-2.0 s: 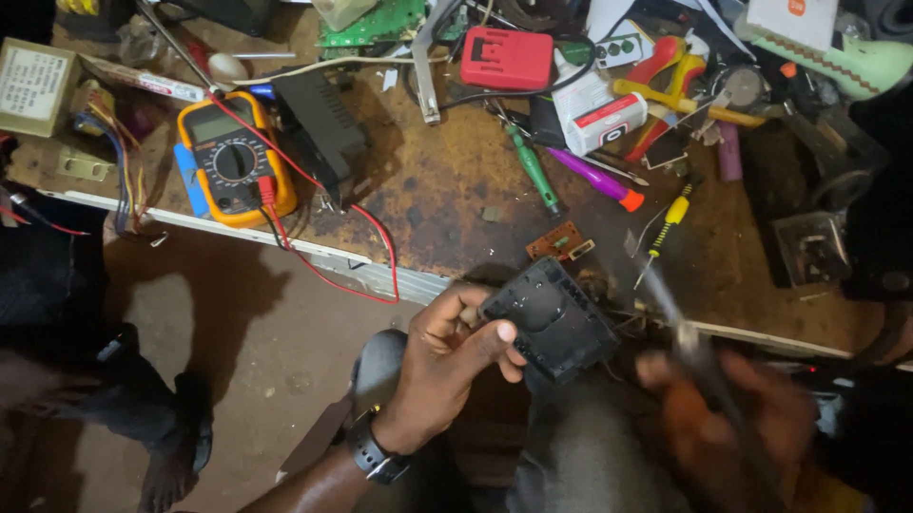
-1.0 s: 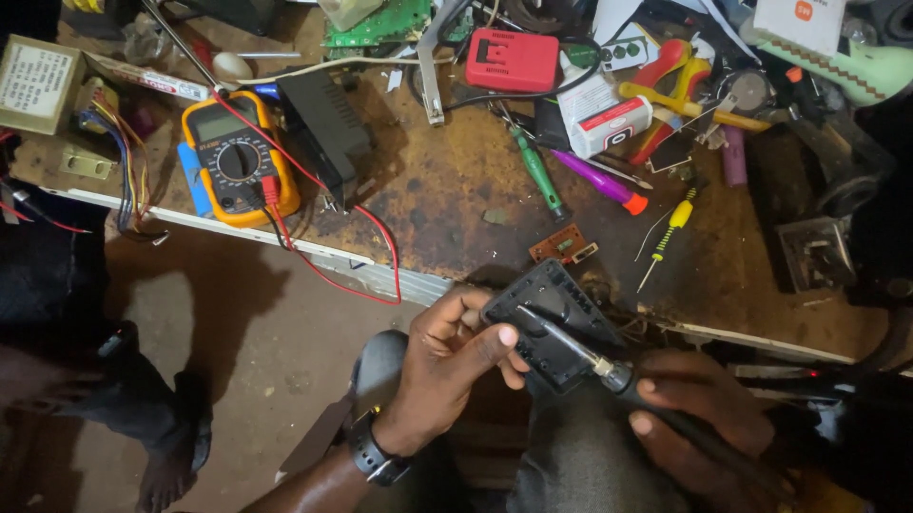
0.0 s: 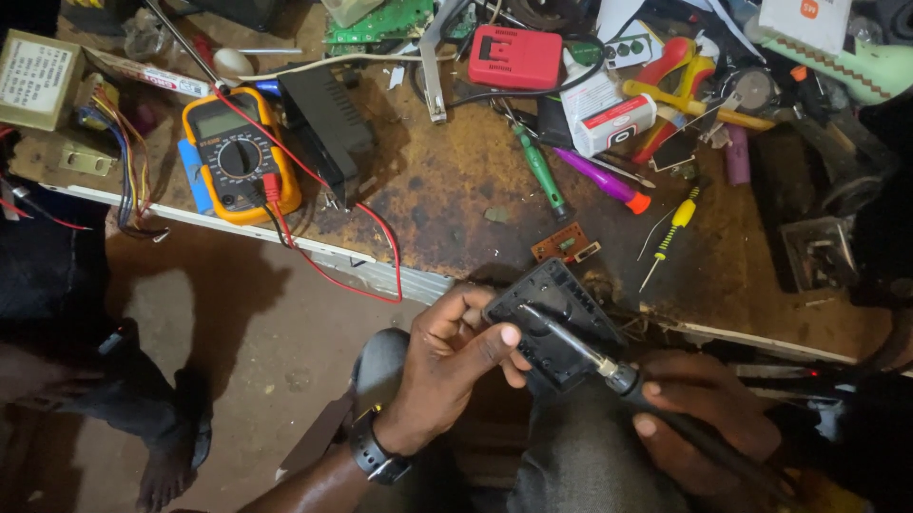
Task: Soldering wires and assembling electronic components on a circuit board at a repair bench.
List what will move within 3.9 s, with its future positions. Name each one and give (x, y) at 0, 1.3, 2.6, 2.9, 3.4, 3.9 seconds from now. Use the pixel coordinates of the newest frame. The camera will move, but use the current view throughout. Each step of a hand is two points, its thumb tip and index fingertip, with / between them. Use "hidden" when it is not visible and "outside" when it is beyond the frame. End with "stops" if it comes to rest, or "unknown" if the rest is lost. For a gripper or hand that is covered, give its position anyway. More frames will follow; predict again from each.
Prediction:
black plastic casing: (553, 323) (550, 321) (546, 306) (545, 301) (543, 293) (523, 295)
soldering iron: (632, 385) (659, 387) (698, 352) (693, 328) (695, 319) (883, 413)
left hand: (513, 334)/(516, 321) (511, 328)/(514, 319) (500, 312)/(505, 307) (496, 308)/(501, 301) (497, 310)/(500, 292) (474, 299)/(466, 285)
right hand: (635, 421)/(650, 390) (670, 427)/(678, 386) (722, 378)/(704, 353) (705, 366)/(725, 327) (729, 324)/(697, 335) outside

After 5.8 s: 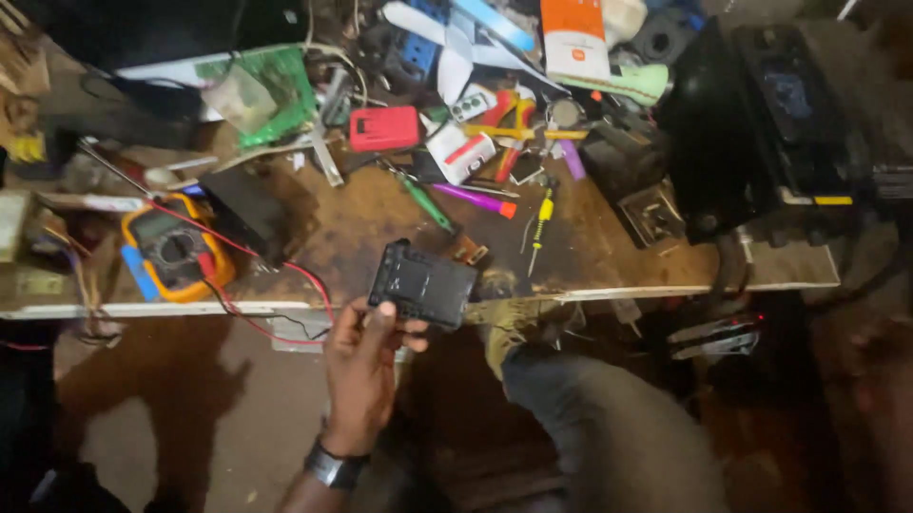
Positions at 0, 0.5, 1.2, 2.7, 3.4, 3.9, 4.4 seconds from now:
black plastic casing: (424, 285) (371, 285) (362, 238) (384, 210) stops
transformer with wires: (14, 231) (14, 231) (14, 231) (5, 223) outside outside outside
white tube with red lettering: (97, 202) (97, 202) (97, 202) (97, 202) (97, 202) (71, 194) (12, 203)
left hand: (386, 309)/(382, 307) (349, 304)/(348, 306) (282, 287)/(289, 276) (25, 270)/outside (28, 269)/outside outside outside
right hand: outside/(909, 307) (379, 345)/(346, 264) (363, 286)/(365, 201) (341, 226)/(345, 172) (362, 233)/(360, 190) (360, 240)/(360, 209) (369, 242)/(363, 210)

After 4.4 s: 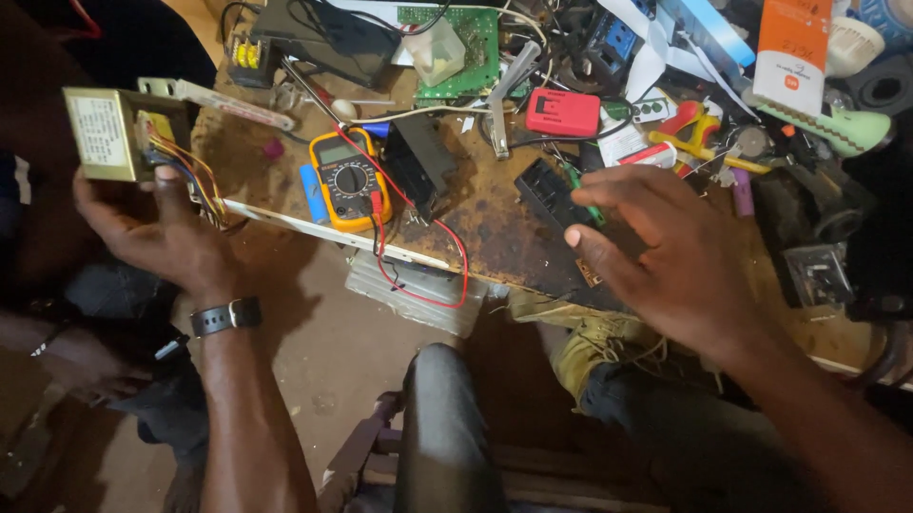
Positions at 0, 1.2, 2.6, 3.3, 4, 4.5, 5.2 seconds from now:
transformer with wires: (126, 134) (223, 119) (575, 295) (536, 297) (525, 302) (528, 291) (526, 261)
white tube with red lettering: (237, 107) hidden (230, 175) stops
left hand: (163, 165)/(86, 165) (242, 176)/(163, 125) (478, 306)/(494, 287) (505, 327)/(507, 279) (496, 328)/(477, 319) (454, 318)/(480, 300) (449, 294)/(477, 270)
right hand: (579, 234)/(576, 200) (585, 222)/(584, 181) (596, 272)/(576, 232) (538, 303)/(542, 248) (498, 370)/(552, 247) (524, 341)/(539, 246) (523, 301)/(529, 219)

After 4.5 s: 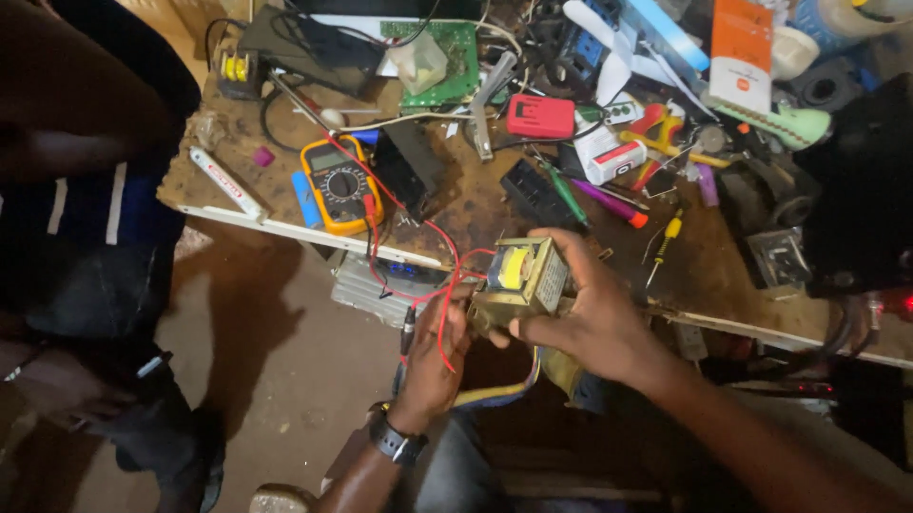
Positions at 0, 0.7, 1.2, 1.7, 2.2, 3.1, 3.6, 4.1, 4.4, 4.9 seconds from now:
transformer with wires: (522, 278) (518, 254) (521, 256) (531, 249) (519, 248) (510, 238) stops
left hand: (452, 309)/(474, 293) (446, 288)/(471, 265) (467, 303)/(479, 296) (516, 353)/(525, 357) (538, 439)/(574, 431) (458, 297)/(464, 291) (458, 300)/(470, 292) (462, 306)/(472, 299) (447, 295)/(452, 302) (458, 299)/(464, 311)
right hand: (520, 326)/(529, 237) (517, 290)/(518, 215) (523, 299)/(521, 217) (540, 293)/(524, 210) (530, 288)/(509, 205) (527, 275)/(494, 199) (526, 268)/(511, 216) (505, 340)/(504, 326) (487, 348)/(489, 341) (563, 243)/(556, 221)

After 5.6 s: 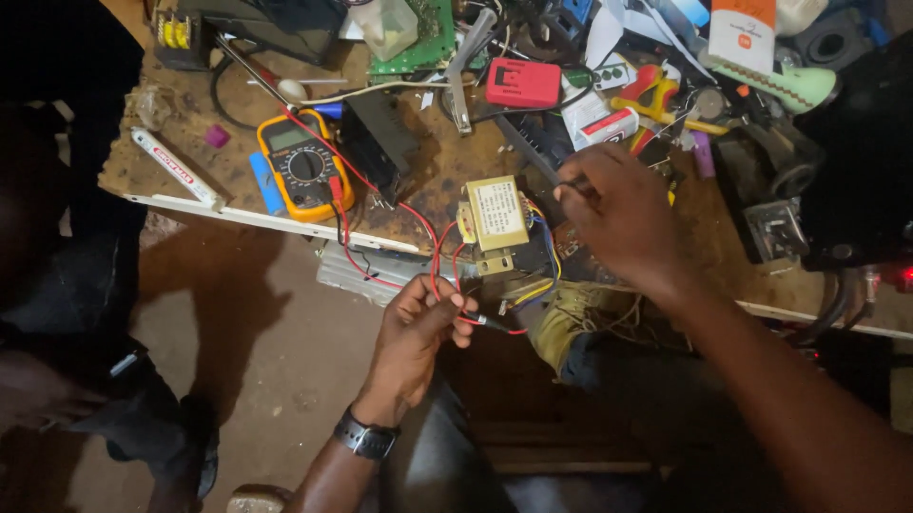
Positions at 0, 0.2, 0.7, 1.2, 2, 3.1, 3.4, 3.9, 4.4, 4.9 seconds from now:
black plastic casing: (539, 150) (553, 133) (537, 243) (478, 363) (466, 367) (447, 384) (451, 381) (460, 372) stops
left hand: (461, 297)/(456, 295) (458, 303)/(451, 295) (456, 297)/(452, 294) (440, 291)/(440, 282) (437, 292)/(442, 280) (428, 288)/(443, 278) stops
right hand: (568, 192)/(564, 180) (584, 172)/(579, 163) (601, 326)/(612, 306) (529, 420)/(523, 418) (500, 438)/(507, 428) (477, 456)/(484, 458) (478, 448)/(483, 454) (482, 442)/(482, 437) (484, 440)/(483, 438) (488, 432)/(481, 424)

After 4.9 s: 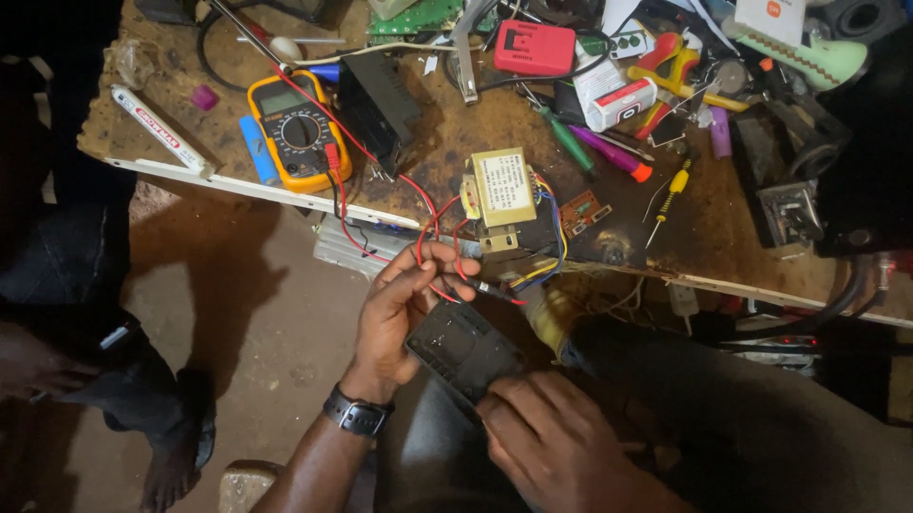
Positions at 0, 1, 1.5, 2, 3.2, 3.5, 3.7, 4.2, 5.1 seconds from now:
black plastic casing: (464, 353) (510, 311) (596, 291) (675, 339) (581, 341) (660, 284) (671, 247) (546, 132) (540, 116)
small brown circuit board: (583, 212) (583, 212) (583, 212) (583, 212) (583, 212) (583, 212) (583, 212) (596, 214) (618, 218)
left hand: (433, 265)/(450, 257) (442, 269)/(454, 257) (442, 266)/(454, 257) (440, 267)/(444, 262) (473, 286)/(462, 276) (457, 266)/(452, 275) (456, 267)/(449, 271) (459, 269)/(466, 269) (469, 271)/(492, 274)
right hand: (489, 419)/(482, 410) (569, 336)/(556, 304) (628, 350)/(649, 309) (714, 399)/(725, 399) (596, 386)/(626, 381) (653, 334)/(681, 338) (660, 290)/(690, 290) (557, 174)/(573, 151) (625, 243)/(633, 231)

